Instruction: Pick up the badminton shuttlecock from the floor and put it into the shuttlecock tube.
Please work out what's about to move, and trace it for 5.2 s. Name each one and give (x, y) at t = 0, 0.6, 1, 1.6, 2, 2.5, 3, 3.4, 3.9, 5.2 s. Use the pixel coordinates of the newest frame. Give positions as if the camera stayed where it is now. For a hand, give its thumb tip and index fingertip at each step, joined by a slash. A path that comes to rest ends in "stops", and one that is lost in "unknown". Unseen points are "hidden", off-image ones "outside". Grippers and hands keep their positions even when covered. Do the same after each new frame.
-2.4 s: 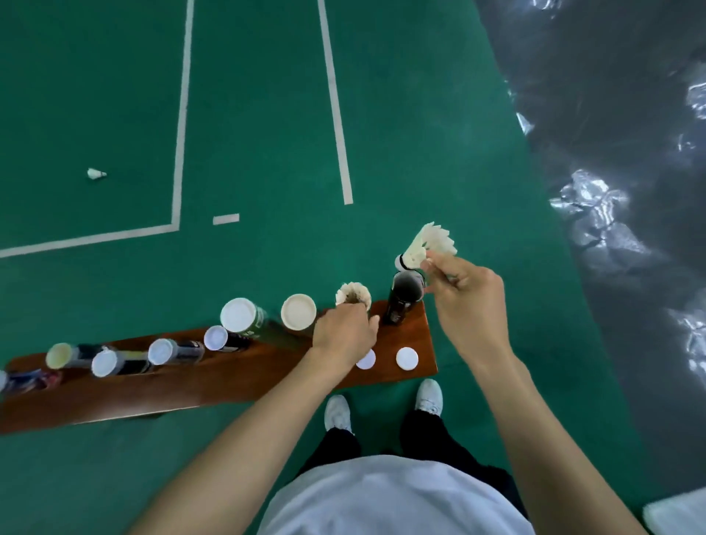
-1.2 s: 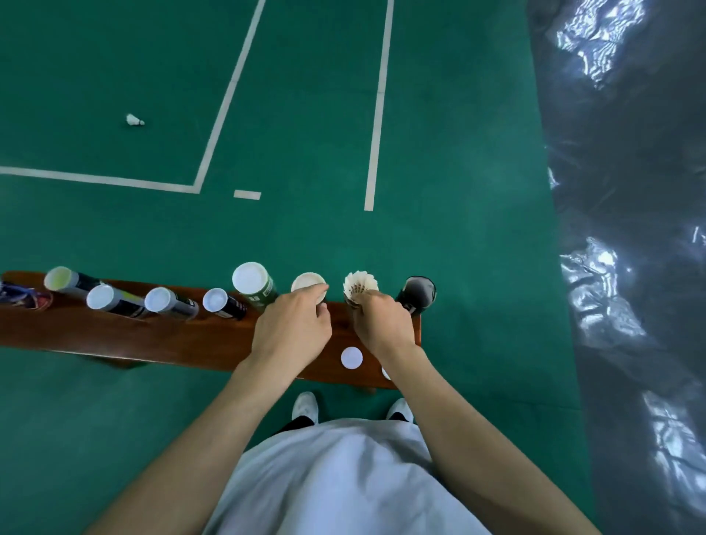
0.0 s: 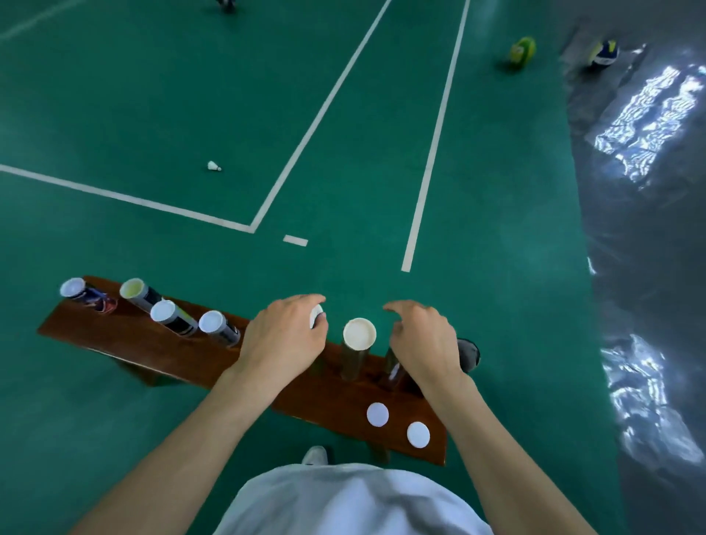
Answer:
left hand: (324, 312)/(322, 294) outside outside unknown
right hand: (404, 325)/(385, 306) (113, 288)/(80, 257) outside unknown

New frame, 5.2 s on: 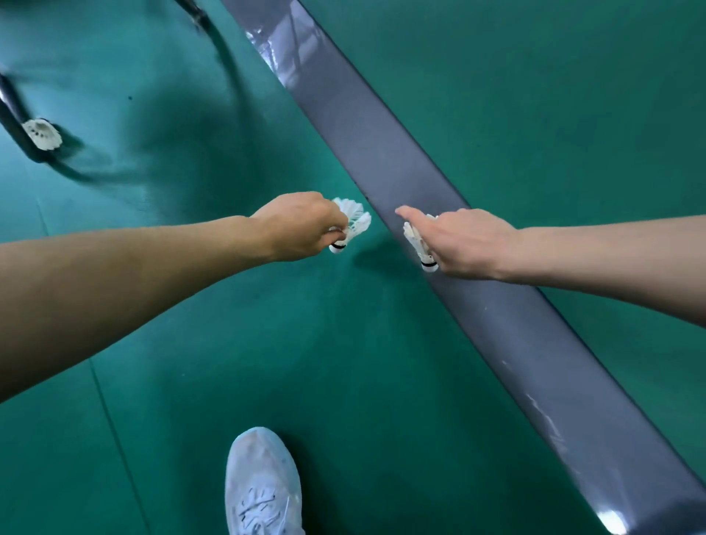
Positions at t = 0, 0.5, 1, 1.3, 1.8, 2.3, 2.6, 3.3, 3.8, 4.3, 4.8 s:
white feather shuttlecock: (350, 223) (400, 201) hidden hidden hidden hidden hidden hidden hidden hidden hidden
white feather shuttlecock: (420, 245) (452, 255) hidden hidden hidden hidden hidden hidden hidden hidden hidden
left hand: (342, 233)/(336, 240) (401, 197)/(399, 205) unknown
right hand: (441, 242)/(407, 213) (402, 209)/(414, 210) unknown

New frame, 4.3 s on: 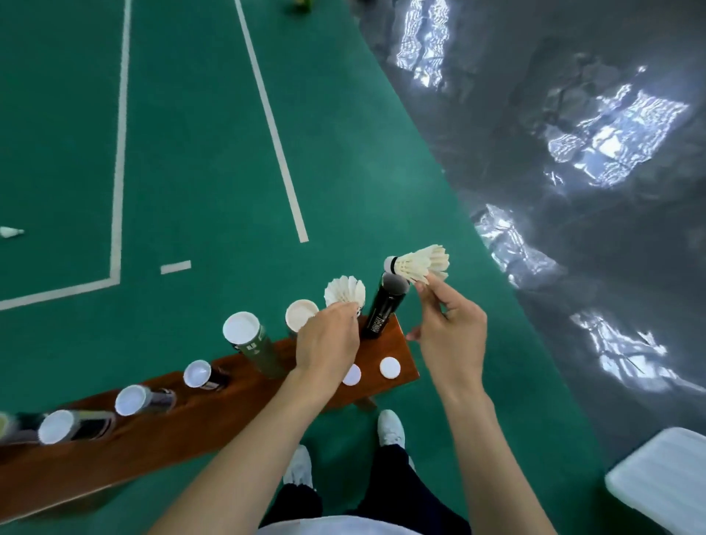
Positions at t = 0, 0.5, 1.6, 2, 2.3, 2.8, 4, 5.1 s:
white feather shuttlecock: (418, 265) (433, 220) (352, 296) (346, 298) (347, 295) (356, 309) hidden hidden
left hand: (346, 309)/(352, 321) (370, 316)/(358, 314) (320, 333)/(315, 312) (319, 340)/(304, 316) (311, 327)/(303, 305) (362, 313)/(366, 281) unknown
right hand: (423, 287)/(413, 270) (435, 240)/(425, 237) (349, 311)/(357, 314) (355, 319)/(353, 318) (339, 317)/(349, 311) (403, 315)/(415, 292) unknown

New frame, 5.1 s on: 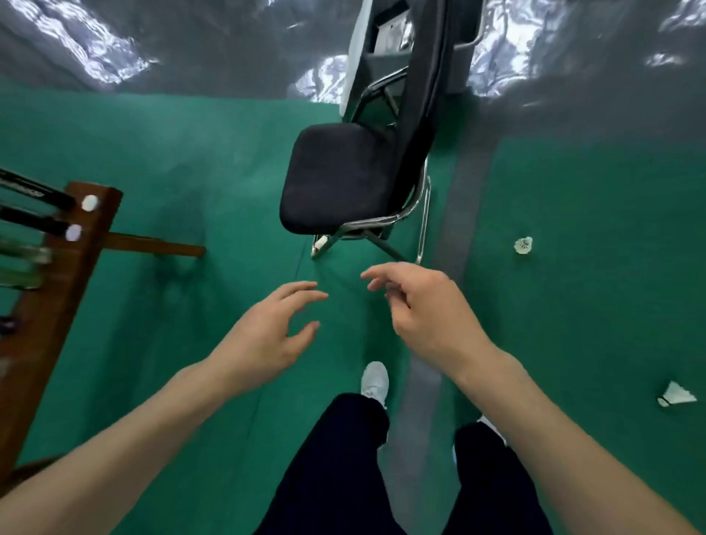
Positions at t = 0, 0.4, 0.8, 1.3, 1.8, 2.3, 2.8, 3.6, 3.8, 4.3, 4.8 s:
white feather shuttlecock: (321, 243) (321, 243) (321, 243) (321, 240) (374, 271) (437, 295) (462, 301) (480, 301) (486, 299) (482, 291) (565, 251)
white feather shuttlecock: (524, 245) (524, 245) (524, 245) (524, 245) (524, 245) (524, 245) (524, 245) (536, 268) (539, 267) (541, 270) (617, 243)
left hand: (319, 326)/(330, 297) (334, 293)/(329, 275) (352, 269)/(344, 254) (340, 247)/(336, 240) (371, 273)/(374, 274) (430, 299)/(436, 300) (455, 303)/(463, 306) (475, 299)/(485, 302) (482, 295)/(488, 300) (487, 294)/(482, 287) (564, 258)/(565, 249)
right hand: (404, 294)/(368, 276) (377, 292)/(359, 288) (379, 310)/(373, 283) (388, 304)/(386, 278) (400, 300)/(398, 278) (463, 303)/(469, 286) (518, 271)/(521, 256) (533, 275)/(543, 266) (537, 265)/(556, 253) (538, 272)/(540, 278) (609, 253)/(620, 258)

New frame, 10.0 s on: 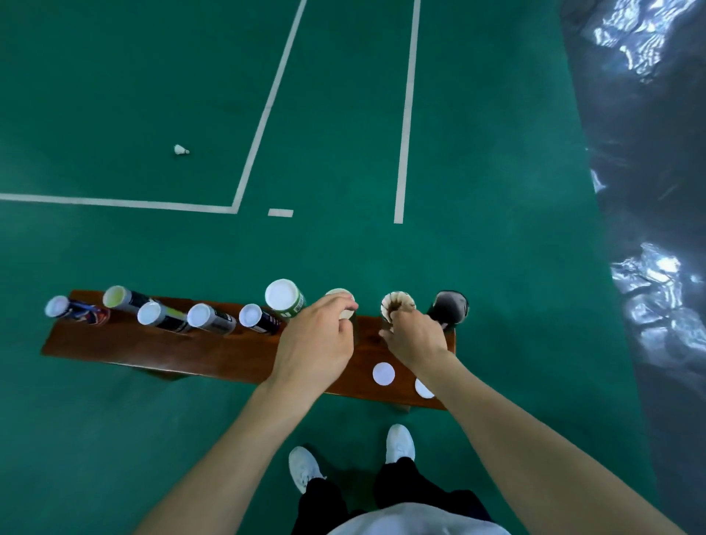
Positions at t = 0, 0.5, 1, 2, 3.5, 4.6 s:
left hand: (337, 316)/(356, 305) (326, 309)/(344, 296) (191, 274)/(209, 247) outside outside outside
right hand: (385, 323)/(397, 327) (389, 323)/(389, 324) (283, 280)/(299, 257) outside outside outside

